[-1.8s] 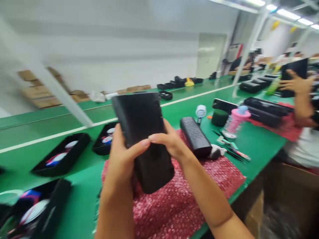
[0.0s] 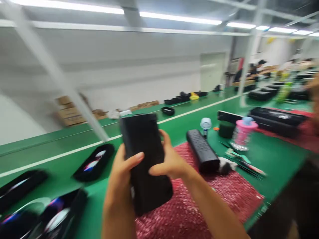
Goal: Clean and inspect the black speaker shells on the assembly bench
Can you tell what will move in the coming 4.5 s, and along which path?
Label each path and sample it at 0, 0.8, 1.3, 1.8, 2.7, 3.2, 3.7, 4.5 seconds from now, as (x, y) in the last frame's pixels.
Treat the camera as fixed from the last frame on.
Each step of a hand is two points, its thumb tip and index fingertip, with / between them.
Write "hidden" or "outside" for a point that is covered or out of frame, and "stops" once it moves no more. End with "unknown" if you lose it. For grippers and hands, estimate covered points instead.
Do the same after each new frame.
black speaker shell: (146, 163) (143, 161) (142, 162) (142, 163) (145, 155) (144, 157) (146, 159) (147, 151)
right hand: (146, 175)/(155, 131) (145, 178)/(154, 134) (145, 179)/(154, 133) (144, 182)/(153, 131) (142, 178)/(154, 131) (142, 175)/(154, 133) (145, 164)/(157, 135) (160, 139)/(156, 137)

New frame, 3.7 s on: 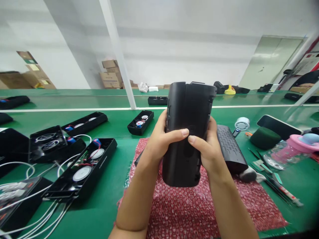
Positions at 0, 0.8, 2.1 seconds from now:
black speaker shell: (187, 133) (180, 127) (199, 219)
left hand: (190, 131)/(181, 111) (175, 118)/(178, 116) (187, 237)/(198, 184)
right hand: (188, 136)/(201, 114) (199, 120)/(190, 117) outside/(201, 188)

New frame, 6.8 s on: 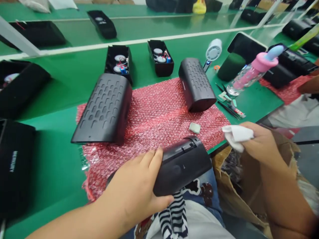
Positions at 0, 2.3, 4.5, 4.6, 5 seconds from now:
white cleaning cloth: (236, 136) (203, 127) (189, 154) (190, 146) (186, 144)
marker pen with red and white label: (238, 111) (222, 160) (225, 114) stops
right hand: (234, 132)/(232, 133) (234, 153)/(232, 162) (181, 165)/(188, 163) (181, 153)/(188, 156) (180, 149)/(186, 154)

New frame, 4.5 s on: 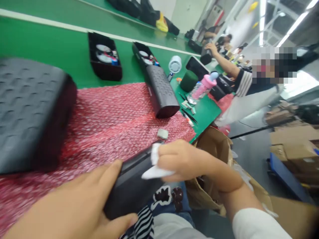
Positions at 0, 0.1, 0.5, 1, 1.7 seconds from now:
white cleaning cloth: (156, 165) (156, 157) (152, 155) (175, 130) (168, 132)
right hand: (148, 180)/(156, 175) (147, 166)/(156, 167) (146, 162)/(154, 166) (173, 127)/(176, 129) (152, 194)/(130, 156)

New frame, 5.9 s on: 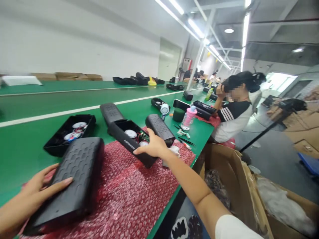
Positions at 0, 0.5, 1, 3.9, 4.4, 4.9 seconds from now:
open black speaker base with drivers: (134, 140) (135, 145) (143, 154) stops
right hand: (133, 153)/(147, 129) (129, 160)/(143, 136) (107, 172)/(96, 149) unknown

